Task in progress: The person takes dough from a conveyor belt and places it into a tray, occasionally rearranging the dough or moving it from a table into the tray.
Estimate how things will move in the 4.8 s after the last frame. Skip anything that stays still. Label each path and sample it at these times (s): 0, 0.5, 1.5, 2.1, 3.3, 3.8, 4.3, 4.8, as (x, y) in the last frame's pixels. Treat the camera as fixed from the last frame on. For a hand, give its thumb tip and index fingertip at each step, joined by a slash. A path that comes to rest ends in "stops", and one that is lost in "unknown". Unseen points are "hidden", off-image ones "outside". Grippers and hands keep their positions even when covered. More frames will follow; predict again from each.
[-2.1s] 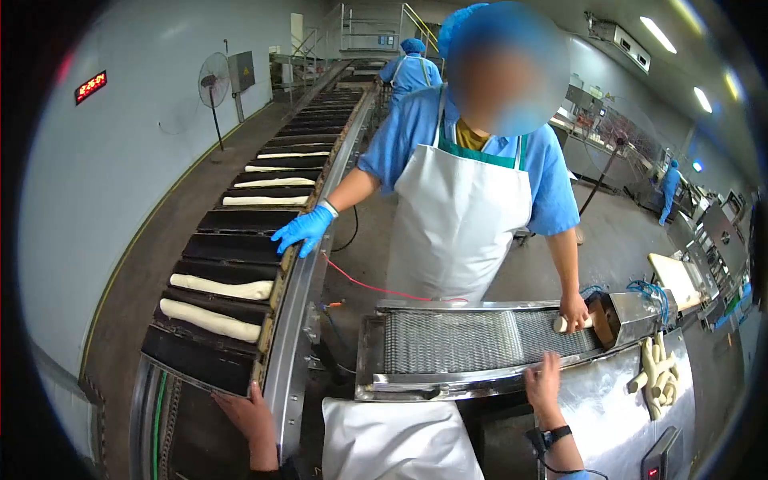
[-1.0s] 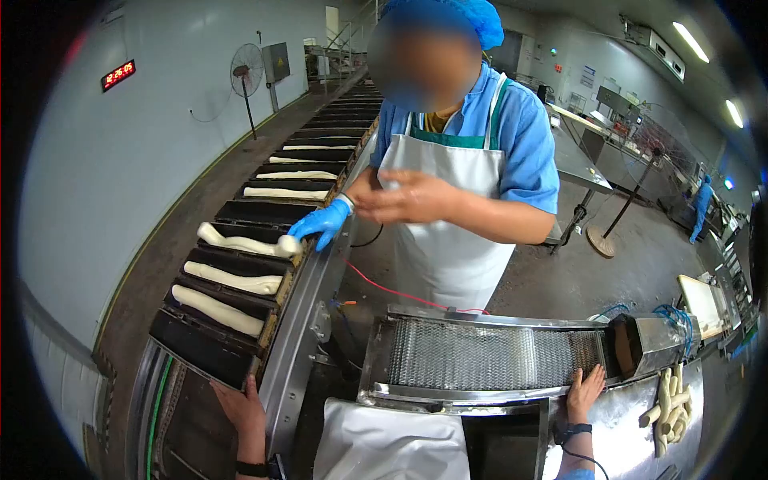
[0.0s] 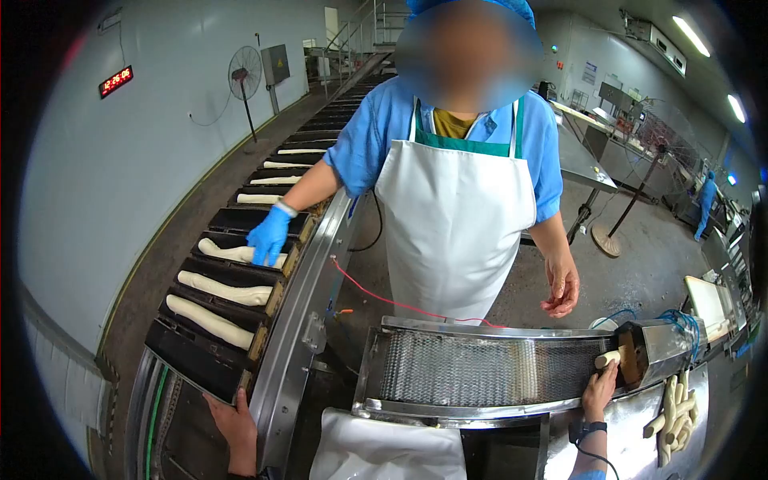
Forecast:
long dough log: (608, 359) (598, 364) hidden (103, 393) (127, 471) (127, 471) (127, 471) hidden
black slotted baking tray: (224, 294) (210, 303) (158, 338) (150, 418) (150, 418) (150, 418) (150, 418) hidden
left hand: (242, 390)/(202, 390) (240, 392)/(203, 391) (238, 391)/(201, 393) (196, 394)/(158, 386) (211, 449)/(180, 427) (293, 390)/(297, 368) (300, 370)/(300, 351) (302, 364)/(301, 345)
right hand: (598, 376)/(615, 361) (583, 371)/(583, 363) (216, 444)/(212, 367) (591, 444)/(585, 426) (550, 443)/(544, 430) (577, 462)/(583, 453) (565, 450)/(588, 441) (579, 409)/(600, 405)

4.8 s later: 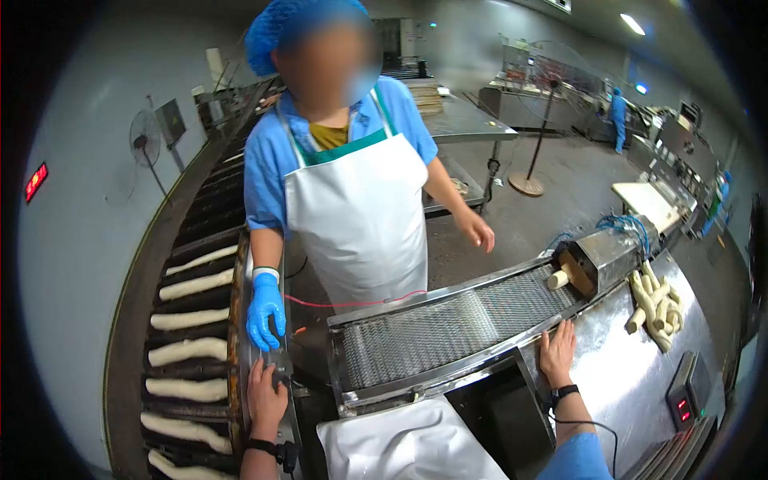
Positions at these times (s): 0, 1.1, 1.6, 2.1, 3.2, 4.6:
long dough log: (558, 280) (531, 289) (541, 315) (586, 406) (131, 447) (171, 447)
black slotted baking tray: hidden (191, 259) (191, 259) (191, 259) (191, 259) (174, 398)
left hand: (280, 386)/(272, 369) (276, 386)/(267, 368) (276, 385)/(268, 368) (277, 391)/(271, 372) (285, 417)/(277, 399) (257, 448)/(233, 432)
right hand: (546, 333)/(566, 322) (504, 303)/(504, 299) (541, 366)/(547, 349) (627, 405)/(635, 401) (233, 437)/(210, 386) (411, 306)/(390, 298)

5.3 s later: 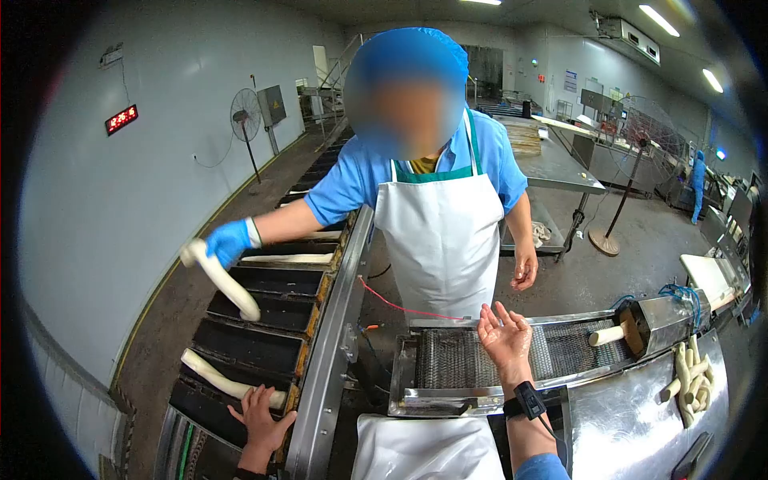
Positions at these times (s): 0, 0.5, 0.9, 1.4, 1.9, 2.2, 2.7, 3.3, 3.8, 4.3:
long dough log: (229, 383) (222, 383) (218, 382) (204, 389) (173, 412) (173, 412) (186, 403) (200, 412) (196, 410) (183, 406)
long dough log: (607, 335) (587, 340) (587, 341) (519, 360) (206, 417) (199, 431) (183, 440) stops
long dough log: hidden hidden hidden hidden (491, 447) (491, 447) (491, 447) (492, 346) (358, 332) (160, 346)
black slotted baking tray: (246, 344) (240, 350) (236, 353) (228, 357) (194, 372) stops
left hand: (296, 418)/(273, 394) (297, 418)/(276, 404) (296, 411)/(275, 389) (298, 405)/(278, 386) (182, 410)/(187, 406) (204, 421)/(187, 424) (210, 418)/(183, 402) (230, 419)/(209, 416) (226, 416)/(211, 412) (200, 402)/(179, 401)
right hand: (512, 313)/(498, 306) (544, 350)/(548, 329) (562, 361)/(560, 344) (521, 354)/(525, 334) (286, 477)/(243, 420) (355, 437)/(336, 405) (523, 367)/(532, 352) (548, 345)/(544, 330) (483, 339)/(488, 322) (242, 377)/(224, 338)

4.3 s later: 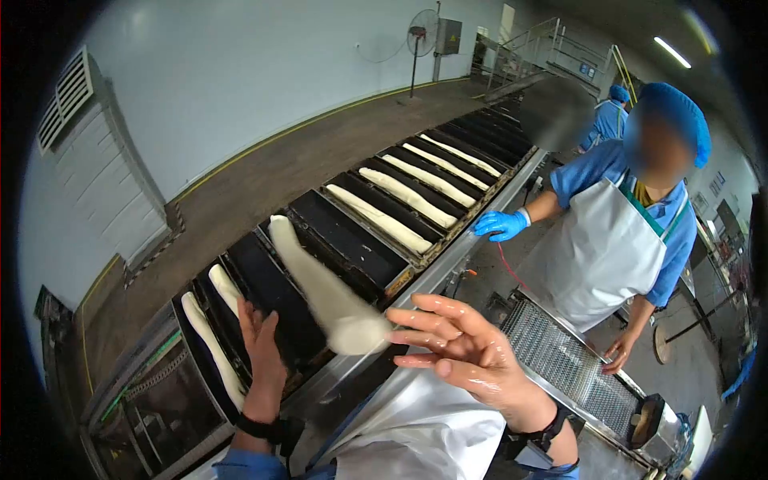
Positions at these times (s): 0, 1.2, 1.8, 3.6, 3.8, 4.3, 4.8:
long dough log: (324, 294) (273, 282) (308, 258) hidden hidden hidden hidden
long dough log: hidden (650, 359) (532, 180) hidden hidden hidden hidden
left hand: (271, 315)/(239, 298) (285, 309)/(264, 304) (342, 231)/(311, 240) (489, 197)/(463, 180) (486, 197)/(464, 184) (502, 187)/(474, 175) (494, 192)/(469, 176)
right hand: (431, 369)/(418, 297) (634, 349)/(636, 344) (584, 221)/(566, 188) (651, 283)/(659, 293) (638, 294)/(650, 298) (632, 308)/(641, 310) (634, 309)/(644, 309)

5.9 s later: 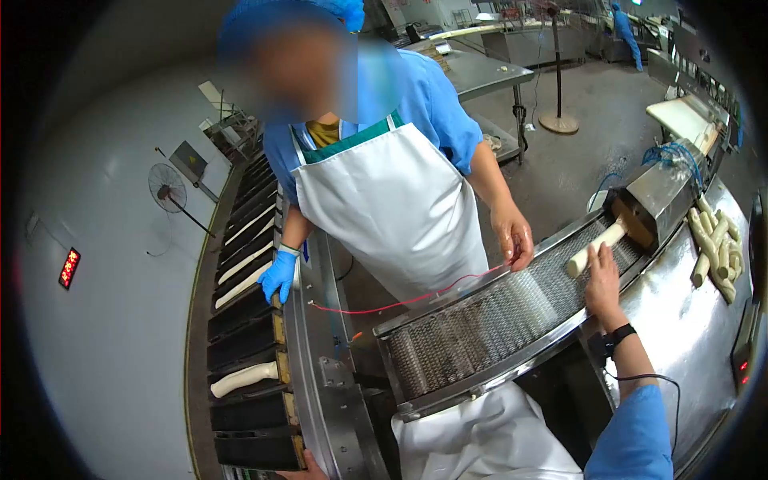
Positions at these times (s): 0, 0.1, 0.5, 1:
long dough log: (596, 248) (594, 251) (586, 261) (474, 311)
black slotted baking tray: (248, 384) (247, 383) (240, 387) (229, 402)
right hand: (598, 276)/(593, 246) (588, 276)/(581, 251) (566, 293)/(561, 281) (464, 298)/(471, 265)

